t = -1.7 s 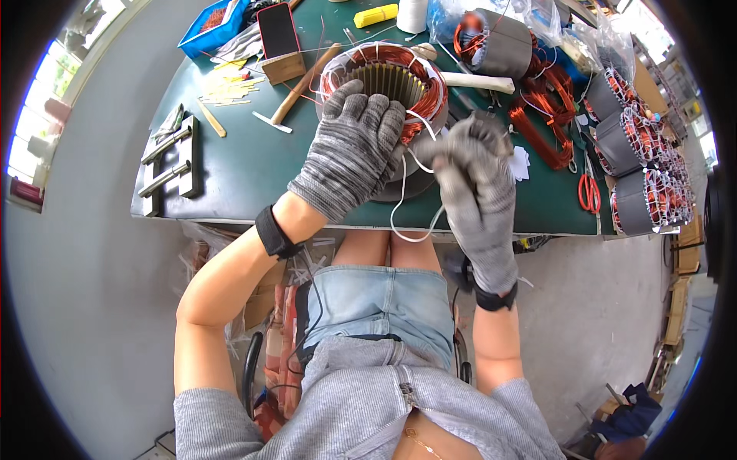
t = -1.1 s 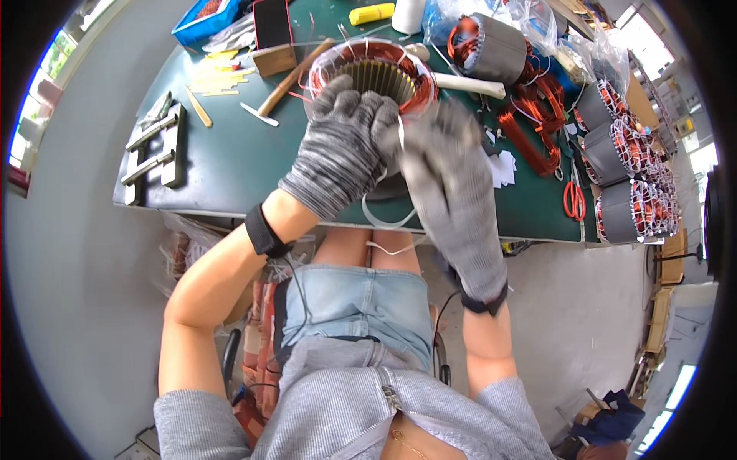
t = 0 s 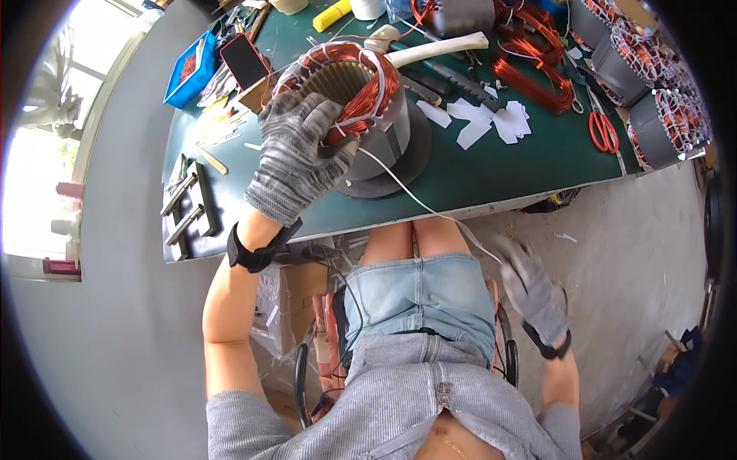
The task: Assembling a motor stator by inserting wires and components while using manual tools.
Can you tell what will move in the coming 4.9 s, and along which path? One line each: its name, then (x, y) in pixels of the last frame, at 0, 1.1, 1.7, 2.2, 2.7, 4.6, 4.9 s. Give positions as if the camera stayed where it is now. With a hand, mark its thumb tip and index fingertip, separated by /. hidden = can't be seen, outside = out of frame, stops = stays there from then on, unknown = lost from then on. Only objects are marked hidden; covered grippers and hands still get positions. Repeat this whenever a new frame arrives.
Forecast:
stator with copper windings and open bore: (349, 113) (355, 104) (357, 96) (369, 98) (355, 99) (347, 94) (339, 93)
white lacing cord: (424, 207) (404, 186) (404, 186) (404, 186) (404, 186) (391, 143) (358, 124)
white-headed mallet with green handle: (432, 67) (429, 60) (539, 87) (411, 15) (449, 87) (489, 113) (489, 113)
left hand: (343, 143)/(334, 109) (371, 149)/(355, 110) (388, 141)/(349, 99) (388, 135)/(329, 65) (376, 137)/(324, 66) (363, 149)/(360, 134) (362, 166)/(362, 146)
right hand: (506, 263)/(500, 246) (450, 68)/(445, 54) (601, 100)/(584, 87) (499, 17)/(468, 2) (520, 143)/(493, 96) (425, 154)/(406, 161) (401, 122)/(382, 131)

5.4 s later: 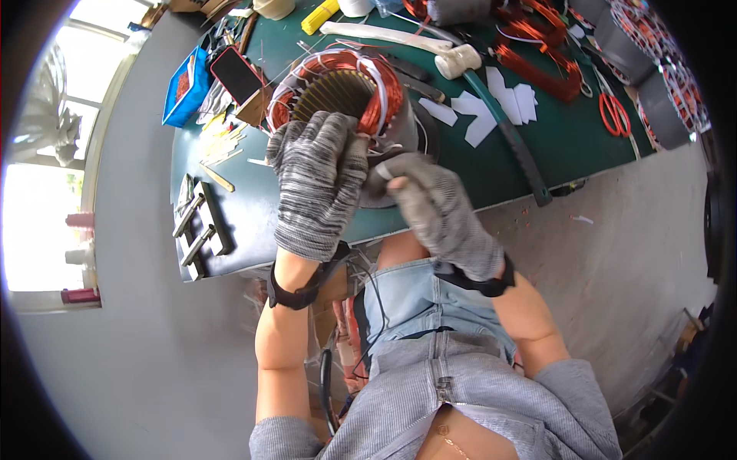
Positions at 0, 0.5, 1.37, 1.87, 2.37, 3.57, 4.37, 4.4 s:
stator with copper windings and open bore: (349, 107) (349, 123) (343, 100) (348, 115) (347, 117) (323, 123) (333, 128) (345, 122)
white lacing cord: (375, 180) (389, 199) (360, 222) (392, 187) (467, 180) (386, 180) (383, 218) (388, 212)
thin metal lacing needle: hidden hidden hidden hidden hidden hidden (411, 177) (402, 163)
left hand: (355, 145)/(353, 132) (333, 147)/(332, 135) (348, 155)/(344, 116) (353, 145)/(344, 132) (345, 147)/(349, 138) (348, 181)/(353, 155) (327, 154)/(319, 145) (331, 150)/(325, 139)
right hand: (406, 204)/(394, 191) (499, 270)/(488, 255) (356, 163)/(327, 126) (431, 146)/(426, 120) (543, 290)/(544, 272) (371, 194)/(367, 180) (440, 189)/(423, 164) (431, 181)/(417, 149)

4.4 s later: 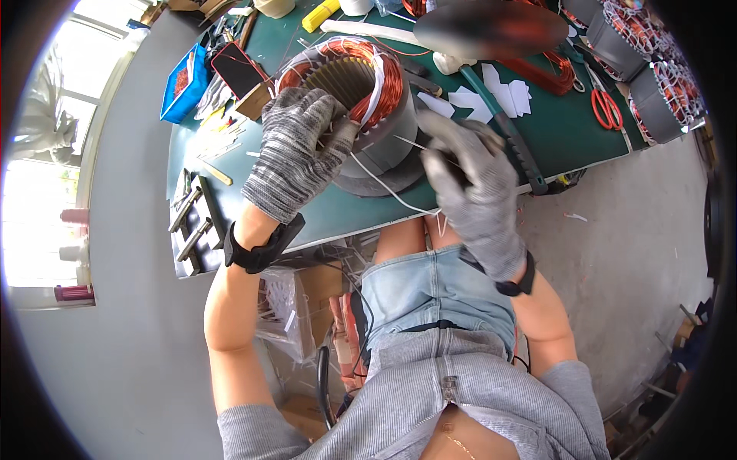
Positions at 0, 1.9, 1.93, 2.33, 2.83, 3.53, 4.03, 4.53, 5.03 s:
stator with copper windings and open bore: (355, 103) (339, 118) (336, 117) (347, 92) (346, 99) (345, 96) (360, 97) (361, 97) (342, 101)
white lacing cord: (394, 193) (392, 167) (379, 166) (371, 168) (392, 177) (391, 149) (428, 171) (380, 214) (370, 197)
thin metal lacing needle: (410, 143) hidden hidden (377, 151) hidden hidden hidden (409, 138) hidden
left hand: (339, 130)/(334, 120) (349, 128)/(345, 112) (340, 131)/(336, 114) (343, 133)/(337, 110) (340, 123)/(337, 82) (371, 151)/(359, 113) (359, 128)/(352, 114) (355, 133)/(348, 106) (367, 129)/(325, 52)
right hand: (437, 161)/(425, 129) (327, 62)/(313, 44) (321, 66)/(307, 48) (368, 140)/(386, 128) (398, 119)/(402, 123) (409, 156)/(393, 171) (503, 217)/(496, 210) (433, 156)/(424, 117) (365, 90)/(340, 56)

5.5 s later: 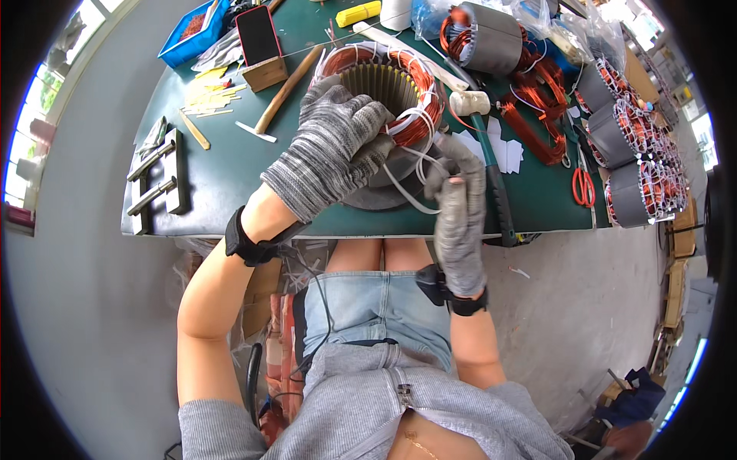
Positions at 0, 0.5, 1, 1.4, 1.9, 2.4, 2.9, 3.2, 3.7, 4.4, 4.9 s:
white lacing cord: (412, 178) (416, 220) (395, 218) (386, 219) (432, 176) (405, 232) (398, 186) (385, 178) (401, 189) (450, 196) (401, 178)
thin metal lacing needle: hidden hidden (425, 186) hidden hidden hidden hidden hidden (385, 85) hidden hidden
left hand: (384, 142)/(390, 122) (370, 148)/(381, 125) (386, 145)/(393, 117) (386, 163)/(403, 117) (392, 148)/(395, 126) (364, 151)/(371, 129) (357, 151)/(395, 115) (365, 144)/(394, 106) (379, 142)/(388, 56) (377, 156)/(398, 116) (386, 152)/(399, 113)
right hand: (449, 182)/(444, 156) (450, 266)/(448, 257) (442, 181)/(421, 193) (447, 139)/(435, 152) (475, 203)/(447, 201) (408, 139)/(432, 85) (453, 152)/(456, 126) (398, 165)/(406, 123) (417, 109)/(411, 83) (549, 276)/(548, 254) (417, 163)/(423, 153)

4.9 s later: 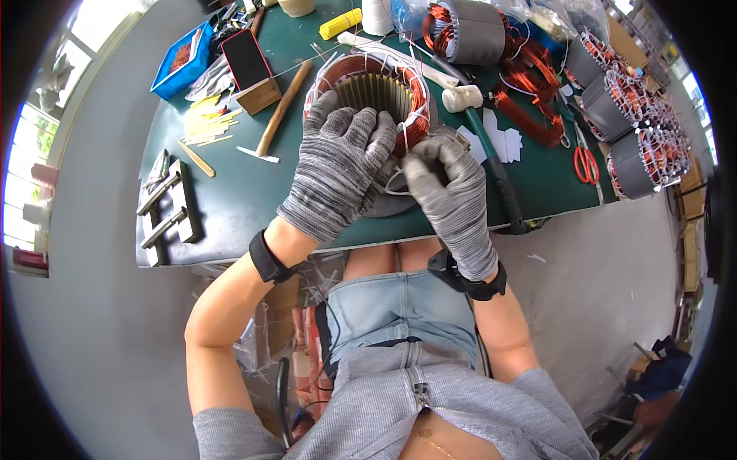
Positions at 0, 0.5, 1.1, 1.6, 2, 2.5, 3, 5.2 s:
white lacing cord: (394, 184) (443, 147) (443, 147) (451, 163) (458, 176) (415, 179) (412, 185) (423, 160)
white-headed mallet with green handle: (484, 141) (481, 116) (474, 81) (514, 131) (459, 108) stops
left hand: (377, 160)/(383, 120) (397, 148)/(394, 112) (403, 158)/(415, 145) (419, 162)/(429, 145) (412, 170)/(412, 144) (386, 182)/(384, 151) (398, 165)/(390, 123) (384, 156)/(386, 119)
right hand: (409, 166)/(413, 155) (485, 143)/(490, 112) (522, 111)/(496, 71) (521, 143)/(515, 137) (480, 140)/(474, 116) (489, 132)/(473, 148) (445, 175)/(420, 174) (473, 138)/(463, 112)

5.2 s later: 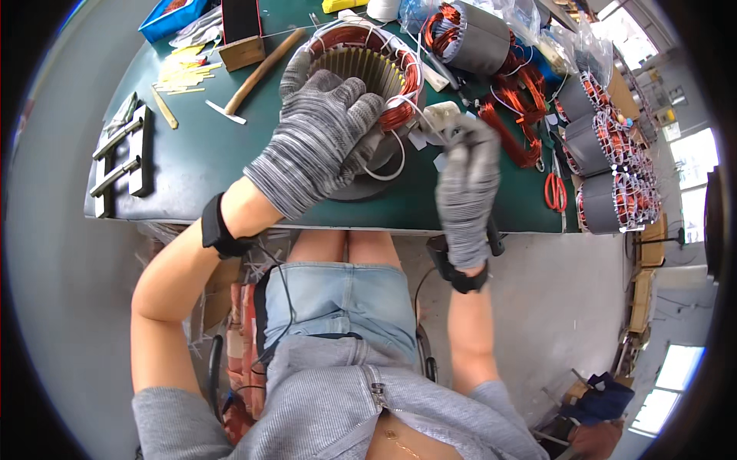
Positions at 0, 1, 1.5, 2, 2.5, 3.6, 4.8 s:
stator with copper windings and open bore: (363, 90) (354, 89) (350, 88) (347, 89) (352, 86) (358, 92) (359, 93)
white lacing cord: (400, 149) (398, 146) (395, 141) (372, 226) (398, 158) (371, 165) (375, 155)
thin metal lacing needle: hidden (400, 137) (402, 109) (405, 75) hidden hidden (366, 104)
left hand: (360, 137)/(371, 101) (372, 137)/(375, 100) (378, 135)/(375, 92) (363, 150)/(369, 115) (360, 142)/(362, 117) (336, 132)/(339, 111) (353, 132)/(363, 76)
right hand: (454, 139)/(451, 112) (415, 133)/(423, 128) (405, 112)/(386, 112) (431, 123)/(413, 136) (414, 164)/(391, 177) (378, 106)/(364, 94) (404, 132)/(423, 84)

